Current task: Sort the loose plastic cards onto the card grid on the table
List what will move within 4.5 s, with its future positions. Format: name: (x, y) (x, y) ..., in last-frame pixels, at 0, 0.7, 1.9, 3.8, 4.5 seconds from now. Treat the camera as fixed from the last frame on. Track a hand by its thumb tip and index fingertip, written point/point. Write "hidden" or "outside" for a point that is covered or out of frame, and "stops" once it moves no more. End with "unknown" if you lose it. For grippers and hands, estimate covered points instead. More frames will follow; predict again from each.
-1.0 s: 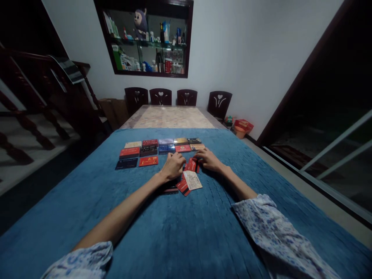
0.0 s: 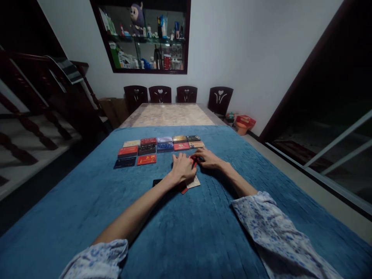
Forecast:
dark red plastic card: (194, 162) (190, 163) (186, 155) (186, 158) (179, 156)
left hand: (195, 167)/(190, 165) (185, 162)/(187, 166) (178, 161)/(183, 152) (179, 163)/(180, 158) (173, 161)/(174, 155)
right hand: (198, 161)/(190, 159) (195, 158)/(191, 159) (194, 159)/(188, 150) (193, 162)/(189, 155) (187, 161)/(183, 153)

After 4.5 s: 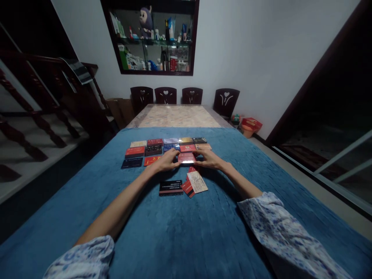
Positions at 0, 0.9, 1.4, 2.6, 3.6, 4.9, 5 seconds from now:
dark red plastic card: (187, 158) (164, 146) (157, 142) stops
left hand: (179, 163)/(181, 157) (158, 151)/(160, 146) (151, 147)/(152, 142) (149, 146)/(149, 146) (149, 146)/(154, 144) (167, 155)/(171, 157) (170, 158)/(173, 159)
right hand: (194, 163)/(190, 155) (172, 151)/(171, 144) (164, 147)/(165, 143) (162, 145)/(160, 144) (161, 144)/(159, 143) (173, 148)/(172, 150) (176, 151)/(174, 152)

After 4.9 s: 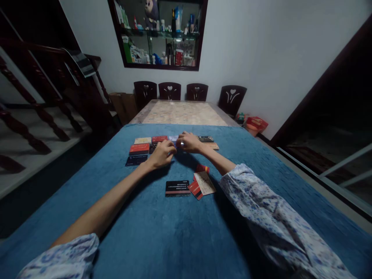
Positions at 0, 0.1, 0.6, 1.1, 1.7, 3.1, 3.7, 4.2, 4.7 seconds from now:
beige plastic card: (205, 183) (205, 183) (205, 183) (205, 179) (204, 175) (198, 170) (196, 169) (194, 163) (192, 161)
left hand: (173, 153)/(176, 155) (176, 156)/(179, 158) (187, 165)/(191, 167) (189, 167)/(193, 169) (193, 172)/(199, 174) (190, 172)/(193, 170) (189, 169)/(190, 170) (182, 162)/(189, 160) (180, 162)/(189, 157)
right hand: (179, 146)/(177, 147) (182, 149)/(180, 150) (195, 167)/(193, 164) (197, 173)/(195, 167) (198, 162)/(196, 161) (200, 169)/(197, 167) (200, 171)/(197, 168) (202, 162)/(198, 163) (200, 165)/(194, 156)

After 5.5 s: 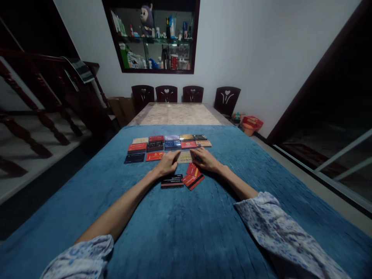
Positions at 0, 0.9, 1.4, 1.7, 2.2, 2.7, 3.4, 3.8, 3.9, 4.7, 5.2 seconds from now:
beige plastic card: (185, 157) (184, 158) (184, 158) (180, 159) (171, 156) (157, 151) (142, 143) (138, 140) stops
left hand: (176, 162)/(181, 152) (178, 163)/(181, 153) (177, 163)/(181, 155) (173, 164)/(178, 156) (164, 161)/(168, 154) (152, 156)/(157, 149) (139, 149)/(144, 143) (134, 145)/(139, 140) (133, 144)/(138, 140) (134, 146)/(138, 144) (136, 146)/(139, 144)
right hand: (194, 161)/(188, 151) (192, 163)/(188, 152) (191, 163)/(188, 153) (188, 164)/(185, 155) (178, 162)/(176, 153) (167, 156)/(165, 149) (152, 149)/(151, 143) (147, 145)/(148, 141) (146, 143)/(147, 140) (147, 144)/(147, 141) (148, 144)/(148, 144)

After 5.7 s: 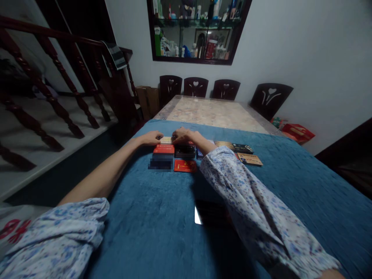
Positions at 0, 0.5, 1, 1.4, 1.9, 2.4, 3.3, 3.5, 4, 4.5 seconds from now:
black plastic card: (210, 213) (210, 213) (210, 213) (210, 213) (210, 213) (209, 208) (201, 190) (198, 184) stops
left hand: (159, 142)/(163, 141) (161, 135)/(162, 138) (172, 148)/(175, 150) (186, 164)/(189, 167) (200, 194)/(200, 195) (203, 218)/(206, 204) (191, 186)/(192, 187) (186, 182)/(193, 179) (184, 182)/(193, 173) (184, 184)/(192, 170)
right hand: (173, 144)/(174, 140) (178, 138)/(175, 138) (187, 143)/(184, 145) (201, 156)/(197, 157) (209, 178)/(205, 179) (209, 188)/(207, 190) (207, 188)/(201, 186) (208, 184)/(201, 179) (208, 184)/(200, 173) (206, 187)/(199, 171)

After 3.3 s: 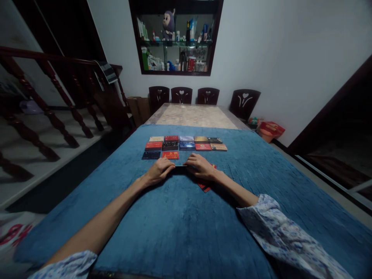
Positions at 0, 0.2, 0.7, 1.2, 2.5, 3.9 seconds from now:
black plastic card: (180, 168) (179, 165) (179, 163) (179, 164) (178, 165) (170, 146)
left hand: (173, 167)/(176, 169) (171, 166)/(176, 164) (169, 166)/(176, 159) (170, 168)/(175, 158) (172, 170)/(176, 159) (164, 151)/(168, 145)
right hand: (187, 168)/(182, 168) (187, 166)/(182, 164) (187, 166)/(181, 159) (187, 169)/(181, 158) (186, 171)/(182, 159) (177, 152)/(176, 144)

